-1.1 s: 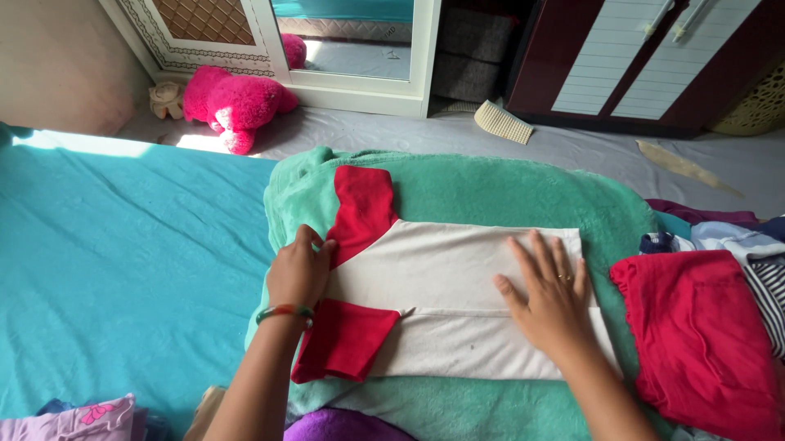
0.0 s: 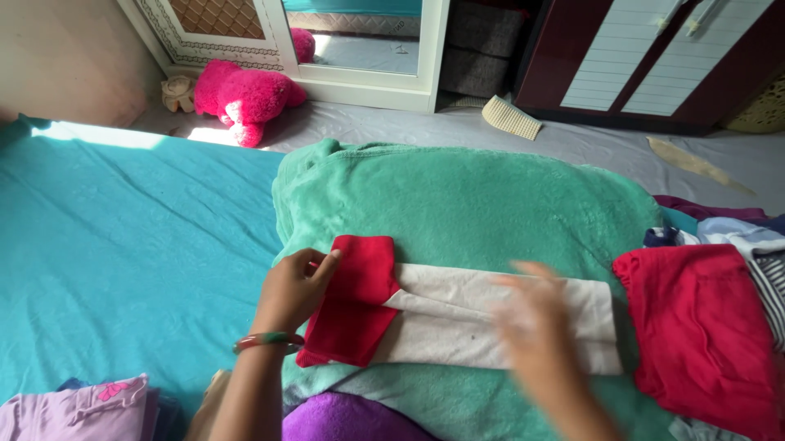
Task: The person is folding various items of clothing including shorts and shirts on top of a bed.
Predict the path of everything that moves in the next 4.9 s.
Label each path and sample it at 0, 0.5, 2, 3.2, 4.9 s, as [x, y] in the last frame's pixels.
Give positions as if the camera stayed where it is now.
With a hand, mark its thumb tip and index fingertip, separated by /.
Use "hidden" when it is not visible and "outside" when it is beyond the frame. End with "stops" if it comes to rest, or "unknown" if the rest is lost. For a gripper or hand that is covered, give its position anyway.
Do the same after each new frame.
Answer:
left hand: [337, 253]/[325, 265] [325, 290]/[325, 265] [334, 264]/[323, 243] [362, 269]/[343, 237] [307, 329]/[312, 332]
right hand: [495, 313]/[497, 280] [380, 300]/[383, 277] [596, 280]/[611, 255] [552, 308]/[590, 263] unknown

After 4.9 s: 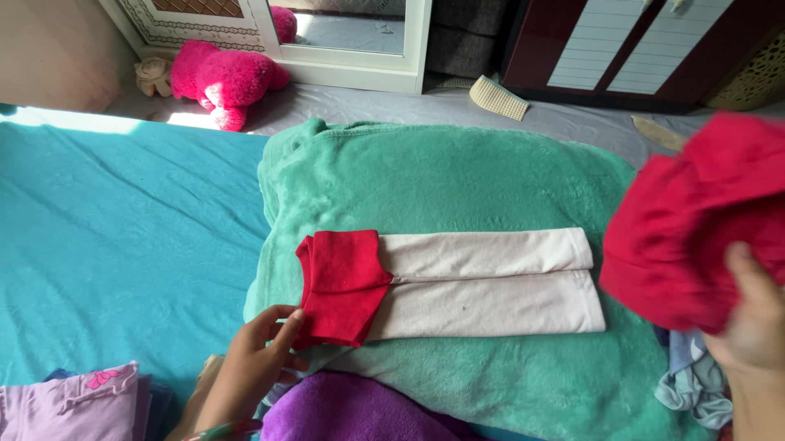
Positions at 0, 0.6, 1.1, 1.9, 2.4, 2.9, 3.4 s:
white T-shirt with red sleeves: [448, 285] [433, 292] [435, 289] [561, 282] [547, 282] [532, 286] [486, 270]
left hand: [300, 312]/[305, 315] [340, 285]/[308, 294] [344, 283]/[327, 290] [554, 274]/[568, 252] [576, 334]/[593, 243] [567, 283]/[555, 208] [463, 246]/[446, 214]

